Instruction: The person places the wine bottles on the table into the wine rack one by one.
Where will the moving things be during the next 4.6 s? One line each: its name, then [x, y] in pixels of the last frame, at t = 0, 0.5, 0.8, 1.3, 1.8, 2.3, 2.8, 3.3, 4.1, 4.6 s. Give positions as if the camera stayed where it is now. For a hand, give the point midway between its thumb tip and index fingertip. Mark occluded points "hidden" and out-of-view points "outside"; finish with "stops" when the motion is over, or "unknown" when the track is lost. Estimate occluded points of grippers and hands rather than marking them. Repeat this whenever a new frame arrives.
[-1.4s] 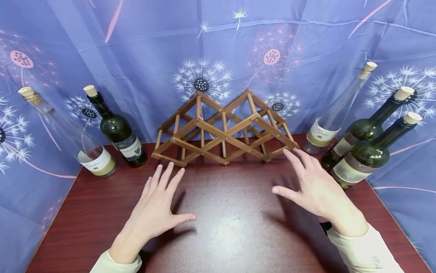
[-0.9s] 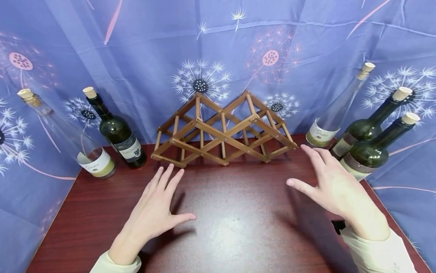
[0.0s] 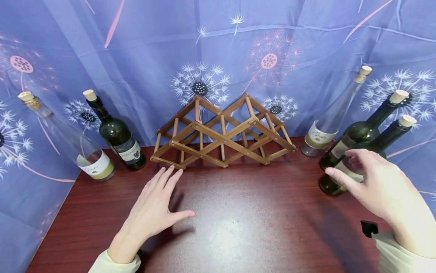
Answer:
dark green wine bottle with cork: [358, 165] [358, 165] [358, 165] [358, 165] [358, 165] [357, 163] [354, 164] [348, 163] [326, 161] [307, 163]
right hand: [339, 164] [369, 160] [383, 153] [380, 149] [379, 145] [382, 143] [379, 143] [374, 141] [351, 142] [331, 147]

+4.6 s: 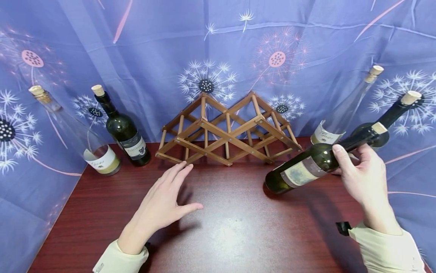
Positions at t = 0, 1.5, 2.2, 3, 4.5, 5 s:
dark green wine bottle with cork: [314, 164] [262, 174] [247, 180] [236, 185] [230, 185] [224, 182]
right hand: [338, 148] [288, 159] [272, 163] [260, 168] [253, 172] [252, 179]

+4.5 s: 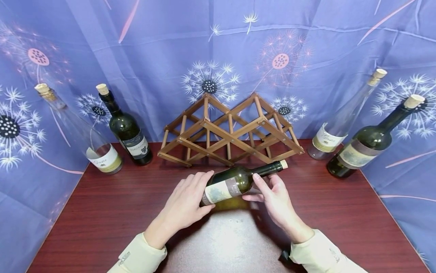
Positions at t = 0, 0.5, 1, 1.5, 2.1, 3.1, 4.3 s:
dark green wine bottle with cork: [232, 186] [225, 183] [223, 183] [221, 185] [223, 189] [226, 199] [229, 200]
left hand: [215, 189] [210, 186] [206, 186] [206, 187] [207, 191] [211, 199] [212, 200]
right hand: [255, 173] [254, 180] [253, 185] [256, 184] [253, 184] [249, 193] [252, 197]

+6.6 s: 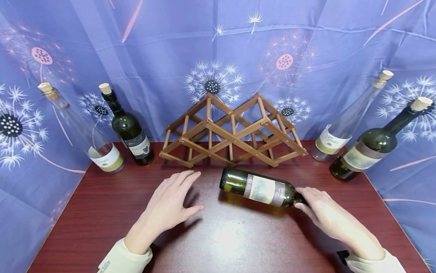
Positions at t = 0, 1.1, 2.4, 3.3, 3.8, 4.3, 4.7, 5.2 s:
dark green wine bottle with cork: [271, 191] [297, 184] [314, 182] [310, 178] [305, 178] [296, 174] [290, 169] [286, 165]
right hand: [296, 201] [322, 200] [336, 201] [332, 200] [326, 204] [313, 200] [304, 200] [297, 197]

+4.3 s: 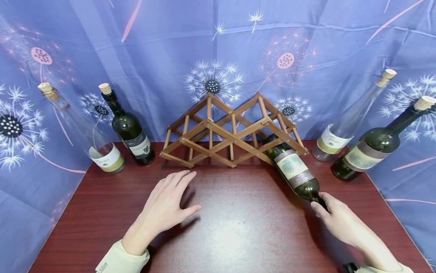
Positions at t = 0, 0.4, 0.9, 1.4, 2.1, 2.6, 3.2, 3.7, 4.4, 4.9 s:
dark green wine bottle with cork: [297, 174] [291, 169] [287, 165] [285, 161] [281, 154] stops
right hand: [314, 201] [305, 200] [298, 197] [291, 188] [288, 180] [287, 179] [287, 176] [287, 175] [290, 174] [291, 172]

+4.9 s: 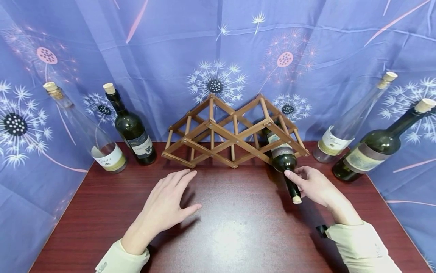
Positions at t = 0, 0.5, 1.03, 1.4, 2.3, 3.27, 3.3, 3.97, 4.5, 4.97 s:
dark green wine bottle with cork: [375, 149] [375, 149] [375, 149] [375, 149] [375, 149] [374, 149] [374, 149] [376, 146] [379, 142] [379, 141]
right hand: [292, 172] [305, 167] [332, 161] [355, 159] [391, 152] [382, 150] [382, 150] [384, 148] [386, 144] [382, 140]

